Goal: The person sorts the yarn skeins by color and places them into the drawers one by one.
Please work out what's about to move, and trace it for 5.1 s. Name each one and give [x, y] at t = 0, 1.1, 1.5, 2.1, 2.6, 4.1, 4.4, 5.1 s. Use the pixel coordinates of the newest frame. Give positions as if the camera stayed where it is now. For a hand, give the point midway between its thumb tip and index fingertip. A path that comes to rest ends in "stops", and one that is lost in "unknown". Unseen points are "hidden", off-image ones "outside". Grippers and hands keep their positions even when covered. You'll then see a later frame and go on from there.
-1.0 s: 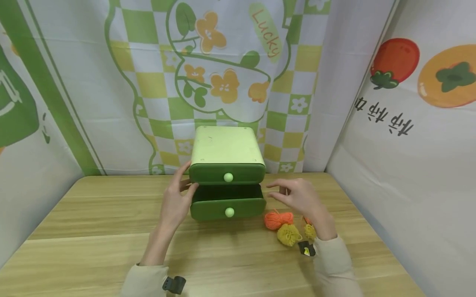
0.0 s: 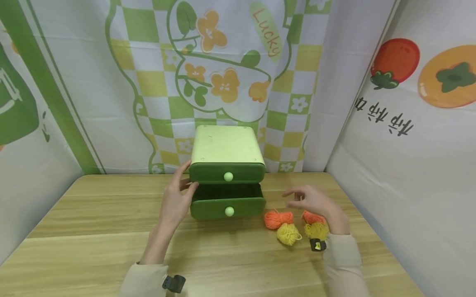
oblong orange yarn skein: [278, 219] [278, 219] [279, 219] [279, 218] [278, 211] [269, 188] [259, 188] [236, 189]
right hand: [276, 199] [278, 213] [281, 215] [280, 213] [278, 206] [273, 189] [263, 189] [242, 191]

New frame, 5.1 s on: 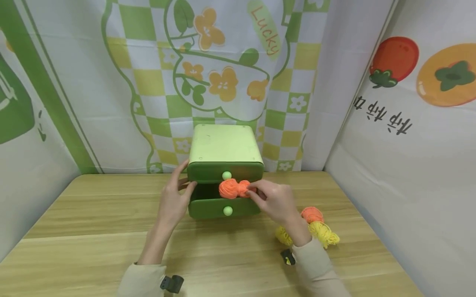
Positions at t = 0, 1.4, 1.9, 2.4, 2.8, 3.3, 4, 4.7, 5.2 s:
oblong orange yarn skein: [234, 189] [220, 191] stops
right hand: [241, 191] [233, 188] [249, 180] [262, 176] [272, 175] [282, 176] [293, 185] [301, 200] [304, 208]

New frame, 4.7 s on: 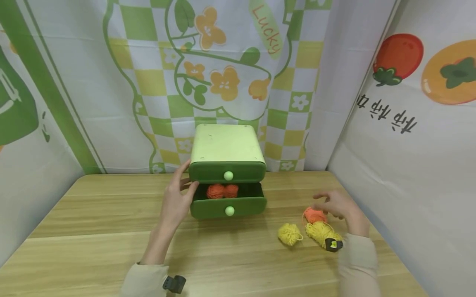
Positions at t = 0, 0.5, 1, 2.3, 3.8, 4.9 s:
round orange yarn skein: [315, 215] [315, 215] [314, 215] [309, 204] [291, 178] [270, 175]
right hand: [303, 200] [307, 208] [307, 212] [305, 200] [289, 178] [272, 180]

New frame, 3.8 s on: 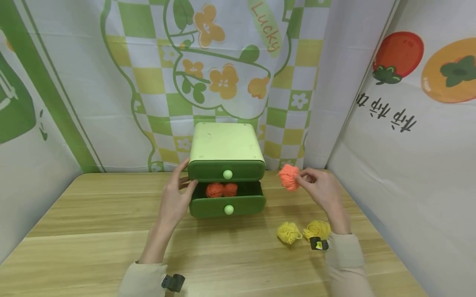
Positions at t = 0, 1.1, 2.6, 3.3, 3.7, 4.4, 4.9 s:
round orange yarn skein: [290, 177] [269, 174] [248, 185] [244, 192] stops
right hand: [288, 177] [272, 179] [250, 188] [247, 189] [246, 188] [231, 198] [221, 210]

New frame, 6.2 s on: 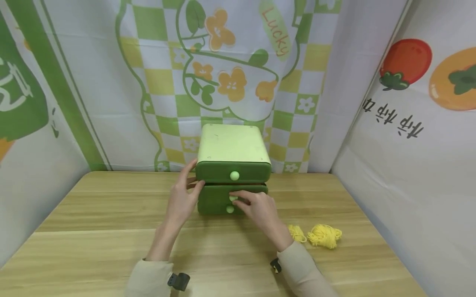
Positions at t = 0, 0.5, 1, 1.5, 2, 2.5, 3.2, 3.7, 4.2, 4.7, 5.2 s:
green bottom drawer with round knob: [230, 209] [230, 209] [230, 209] [230, 209] [230, 209] [230, 206] [230, 207] [230, 207] [230, 209] [231, 216] [230, 221]
right hand: [225, 198] [225, 194] [225, 194] [225, 194] [225, 210] [224, 208] [224, 208] [224, 208] [223, 211] [224, 221] [224, 227]

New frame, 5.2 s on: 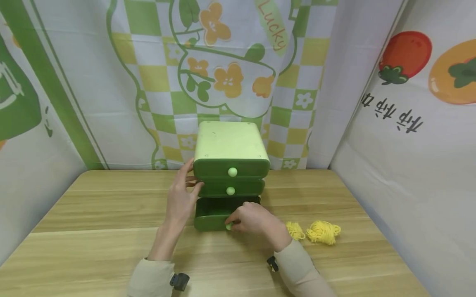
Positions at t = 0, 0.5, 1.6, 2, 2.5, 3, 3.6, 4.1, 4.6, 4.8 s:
small yellow yarn skein: [295, 230] [295, 230] [295, 230] [295, 230] [295, 230] [295, 230] [292, 234] [291, 234] [286, 226] [283, 221]
right hand: [222, 225] [231, 217] [263, 202] [272, 207] [280, 214] [282, 223] [284, 225] [282, 223] [279, 215] [276, 210]

